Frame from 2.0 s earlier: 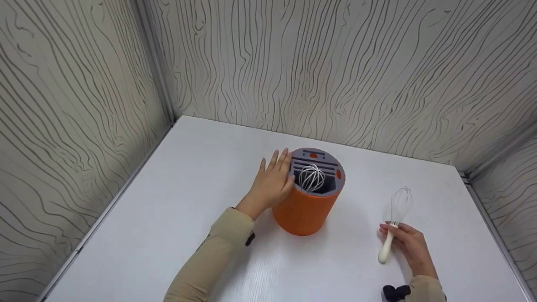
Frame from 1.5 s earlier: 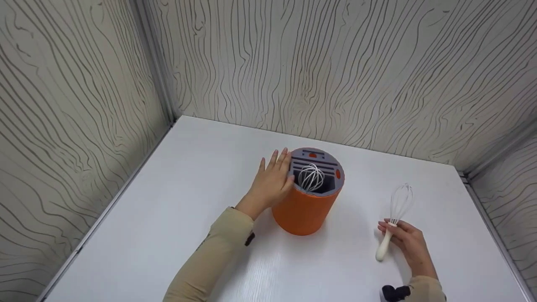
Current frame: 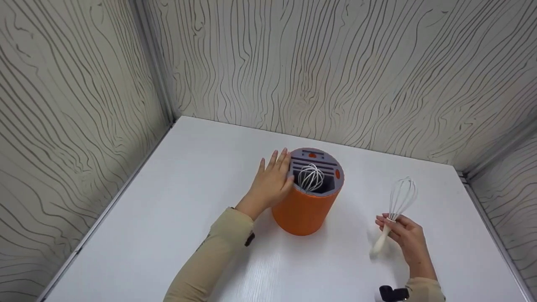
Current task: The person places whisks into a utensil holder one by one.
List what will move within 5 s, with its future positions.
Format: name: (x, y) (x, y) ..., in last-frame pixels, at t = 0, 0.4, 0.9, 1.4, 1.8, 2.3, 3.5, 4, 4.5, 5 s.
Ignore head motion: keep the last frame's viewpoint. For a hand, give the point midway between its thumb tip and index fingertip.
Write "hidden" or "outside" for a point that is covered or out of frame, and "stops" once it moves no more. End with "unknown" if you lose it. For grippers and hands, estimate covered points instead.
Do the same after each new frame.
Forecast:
white wire whisk with cream handle: (393, 216) (393, 214) (391, 212) (387, 213) (385, 212) (381, 210) (377, 206) (374, 203) (372, 200) (369, 197)
right hand: (391, 223) (390, 220) (388, 218) (387, 217) (386, 216) (386, 211) (385, 203) (381, 200) (381, 196) (379, 192)

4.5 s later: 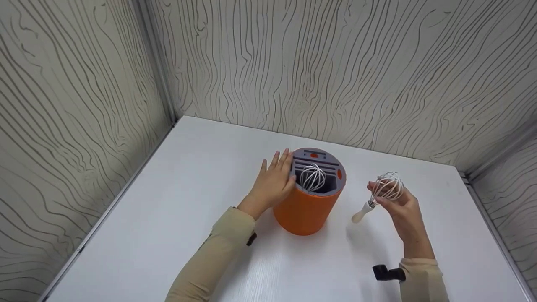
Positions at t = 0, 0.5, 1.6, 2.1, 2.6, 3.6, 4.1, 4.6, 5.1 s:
white wire whisk with cream handle: (373, 200) (370, 197) (367, 187) (369, 181) (369, 178) (377, 174) (381, 168) (369, 165) (351, 169)
right hand: (383, 196) (381, 192) (379, 180) (381, 174) (383, 169) (396, 166) (407, 159) (391, 154) (370, 159)

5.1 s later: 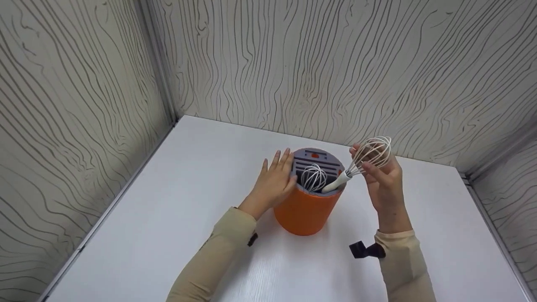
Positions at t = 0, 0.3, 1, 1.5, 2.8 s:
white wire whisk with cream handle: (352, 169) (349, 171) (341, 177) (339, 179) (335, 183)
right hand: (372, 160) (366, 163) (358, 167) (358, 166) (353, 171)

